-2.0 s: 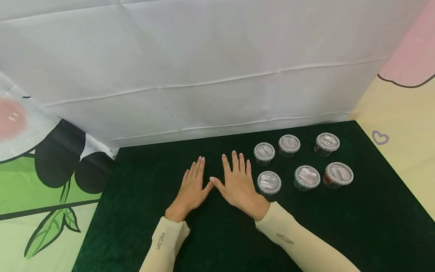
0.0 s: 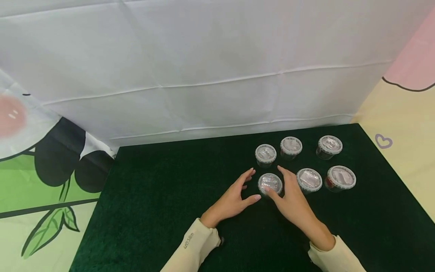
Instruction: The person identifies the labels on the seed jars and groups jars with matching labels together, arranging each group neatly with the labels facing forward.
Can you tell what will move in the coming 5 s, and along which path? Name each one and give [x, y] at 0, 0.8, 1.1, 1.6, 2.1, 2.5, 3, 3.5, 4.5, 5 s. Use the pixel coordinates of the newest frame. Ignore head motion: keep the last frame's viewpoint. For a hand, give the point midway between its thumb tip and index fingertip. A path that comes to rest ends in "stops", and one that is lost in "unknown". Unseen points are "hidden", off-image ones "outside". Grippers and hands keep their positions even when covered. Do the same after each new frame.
seed jar with teal label: [270, 186] [270, 186] [270, 185] [265, 185] [252, 184] [244, 185] [234, 186] [229, 184] [227, 184] [225, 187]
left hand: [250, 181] [257, 183] [258, 183] [254, 183] [241, 182] [234, 181] [224, 181] [218, 179] stops
right hand: [266, 177] [269, 185] [268, 185] [264, 185] [253, 182] [244, 182] [237, 181] [232, 180] [228, 177] [227, 177]

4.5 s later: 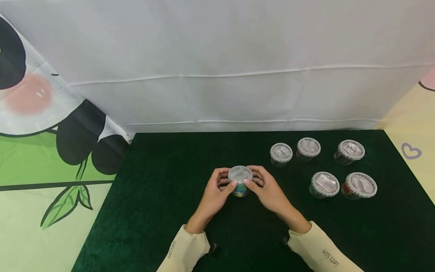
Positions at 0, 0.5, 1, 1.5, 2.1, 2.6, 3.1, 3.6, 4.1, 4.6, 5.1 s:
seed jar with teal label: [240, 181] [238, 182] [238, 182] [237, 182] [235, 181] [236, 182] [235, 185] [234, 181] stops

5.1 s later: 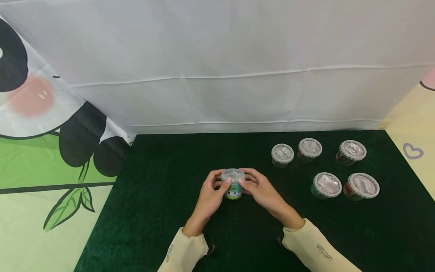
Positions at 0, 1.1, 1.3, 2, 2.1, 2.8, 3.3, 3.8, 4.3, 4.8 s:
seed jar with teal label: [233, 184] [214, 166] [210, 163] [204, 156] stops
left hand: [222, 173] [201, 158] [198, 154] [192, 151] [192, 151] [191, 153] [188, 153] [190, 153] [199, 156] [217, 158]
right hand: [235, 174] [213, 157] [209, 154] [202, 150] [202, 150] [200, 151] [206, 151] [219, 153] [231, 157] [240, 162]

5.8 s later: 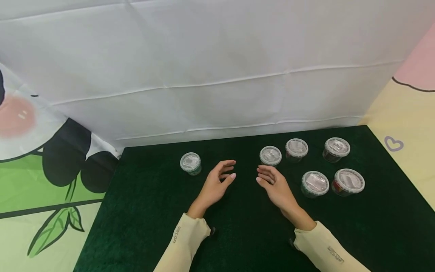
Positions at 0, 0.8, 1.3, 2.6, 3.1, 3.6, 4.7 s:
seed jar with purple label: [270, 157] [270, 157] [270, 157] [270, 158] [269, 159] [262, 165] [247, 174]
left hand: [229, 167] [239, 165] [245, 163] [255, 155] [255, 156] [248, 159] [235, 165]
right hand: [252, 172] [270, 170] [273, 164] [269, 156] [266, 157] [260, 160] [249, 168]

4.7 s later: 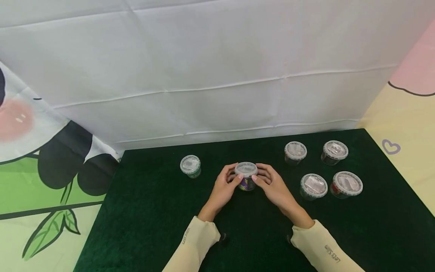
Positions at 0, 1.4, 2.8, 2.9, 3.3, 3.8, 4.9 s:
seed jar with purple label: [246, 176] [245, 184] stops
left hand: [234, 168] [233, 173] stops

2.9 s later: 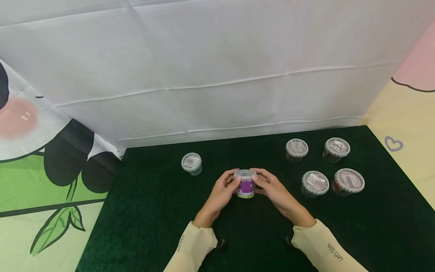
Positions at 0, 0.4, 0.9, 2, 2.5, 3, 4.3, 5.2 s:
seed jar with purple label: [245, 184] [243, 183] [245, 184] [243, 182] [242, 179] [240, 173] [236, 160] [236, 161]
left hand: [233, 172] [231, 172] [232, 174] [232, 172] [230, 168] [229, 163] [226, 157] [226, 158]
right hand: [246, 172] [245, 172] [245, 173] [243, 171] [242, 168] [240, 162] [235, 156] [244, 158]

